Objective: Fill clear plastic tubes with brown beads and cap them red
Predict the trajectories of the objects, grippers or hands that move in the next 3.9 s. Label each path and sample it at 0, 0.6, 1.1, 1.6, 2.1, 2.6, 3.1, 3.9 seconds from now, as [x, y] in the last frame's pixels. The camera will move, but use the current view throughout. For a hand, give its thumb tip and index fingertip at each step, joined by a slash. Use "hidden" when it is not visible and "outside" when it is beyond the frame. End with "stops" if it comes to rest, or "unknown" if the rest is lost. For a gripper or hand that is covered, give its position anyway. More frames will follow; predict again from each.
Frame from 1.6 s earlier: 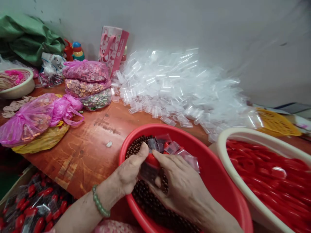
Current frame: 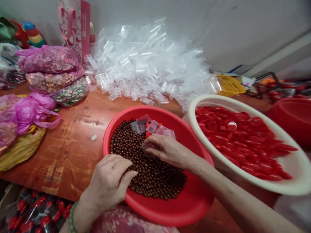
clear plastic tube: [148, 147] [139, 155] [135, 152] [130, 149] [125, 146] [127, 155] [140, 152] [138, 150]
left hand: [131, 169]/[132, 165] [129, 158]/[132, 161] [128, 159]/[133, 162] [127, 159]/[132, 161] [119, 154]/[123, 143] [131, 154]/[136, 147] [139, 155]/[144, 151] [143, 156]/[144, 153]
right hand: [147, 146]/[145, 147] [141, 159]/[140, 158] [162, 164]/[153, 164] [139, 164]/[137, 161] [118, 150]/[125, 146] [130, 162]/[135, 156] [138, 158]/[135, 151] [163, 145]/[167, 148]

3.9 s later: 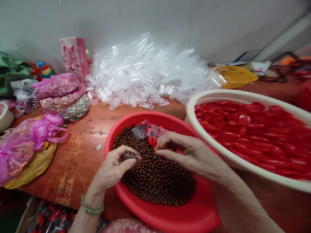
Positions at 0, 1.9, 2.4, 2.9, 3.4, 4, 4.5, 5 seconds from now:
clear plastic tube: [131, 157] [123, 153] [132, 157] [132, 158] [132, 160] [131, 158] [131, 158] [128, 159]
red plastic cap: hidden hidden [143, 158] [146, 155] [145, 155] [139, 148] [132, 148] [129, 151]
left hand: [139, 162]/[141, 159] [135, 154]/[131, 151] [141, 158]/[144, 158] [143, 159]/[144, 156] [144, 161]/[142, 156] [140, 157]/[139, 157] [142, 161]/[144, 163] [142, 162]/[133, 170]

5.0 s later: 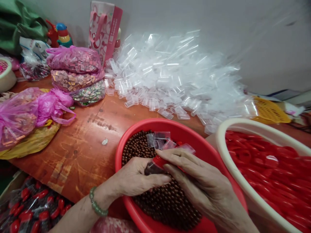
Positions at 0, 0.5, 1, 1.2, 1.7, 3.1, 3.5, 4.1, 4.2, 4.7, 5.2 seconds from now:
clear plastic tube: [153, 170] [152, 170] [149, 165] [148, 165] [148, 170] outside hidden hidden hidden hidden hidden
red plastic cap: [161, 162] [159, 163] [154, 157] [152, 157] [152, 163] outside hidden hidden hidden hidden hidden
clear plastic tube: [186, 150] [186, 150] [186, 150] [186, 150] [186, 150] [186, 150] [186, 150] [186, 150] [186, 150] [182, 148] [179, 147]
left hand: [177, 181]/[156, 184] [175, 183]/[155, 186] [173, 176]/[154, 184] [173, 173]/[155, 186] [171, 179]/[152, 187] outside/[56, 222] [73, 165]/[75, 160] [97, 151]/[92, 137] stops
right hand: [166, 165]/[153, 154] [165, 166]/[154, 157] [143, 185]/[147, 150] [143, 173]/[146, 147] [145, 178]/[143, 152] unknown

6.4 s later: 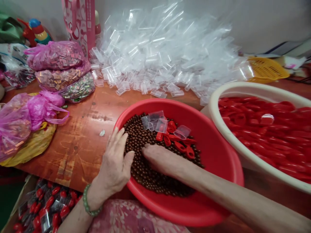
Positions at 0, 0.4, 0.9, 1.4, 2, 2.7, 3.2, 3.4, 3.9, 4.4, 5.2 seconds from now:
clear plastic tube: hidden [136, 150] [145, 153] [143, 154] [142, 151] [143, 152] [144, 152] [135, 146] [154, 155] [150, 151] [147, 150]
red plastic cap: hidden hidden hidden hidden hidden hidden hidden [207, 157] [192, 150] [185, 153] [166, 163]
left hand: [128, 151]/[127, 133] [128, 151]/[128, 131] [151, 163]/[153, 138] [152, 163]/[152, 162] [149, 159]/[147, 160] [152, 160]/[153, 157] [152, 159]/[153, 157] [153, 156]/[149, 152] [173, 164]/[169, 161] [171, 163]/[162, 151] [163, 156]/[161, 151]

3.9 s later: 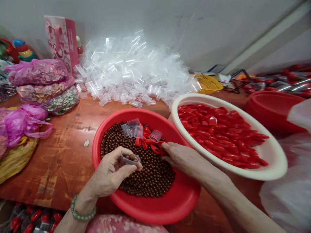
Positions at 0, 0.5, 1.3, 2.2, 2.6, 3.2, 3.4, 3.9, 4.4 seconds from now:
clear plastic tube: [129, 161] [125, 157] [123, 156] [129, 163] [123, 163] [129, 164] [127, 162] [126, 162] [122, 161]
red plastic cap: [163, 153] [155, 156] [132, 166] [155, 152] [144, 151] [139, 151] [139, 150] [126, 153] [119, 154]
left hand: [140, 166]/[138, 164] [139, 165]/[134, 155] [134, 160]/[133, 156] [150, 170]/[142, 167] [156, 176]/[134, 173] [146, 171]/[134, 172] [148, 169]/[134, 170] [137, 171]/[140, 167] [136, 167]/[132, 167]

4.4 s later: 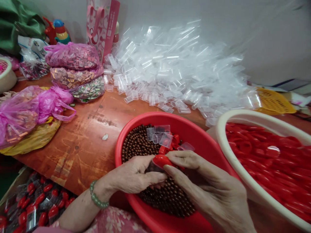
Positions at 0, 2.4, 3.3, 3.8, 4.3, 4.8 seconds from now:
clear plastic tube: [187, 148] [181, 148] [164, 155] [149, 162] [155, 161] [154, 161]
left hand: [179, 181]/[167, 178] [93, 168]/[94, 157] [137, 160]/[148, 153] [135, 168]/[143, 141] [148, 169]/[154, 139] [147, 169]/[153, 141]
right hand: [167, 168]/[165, 165] [182, 150]/[175, 149] unknown

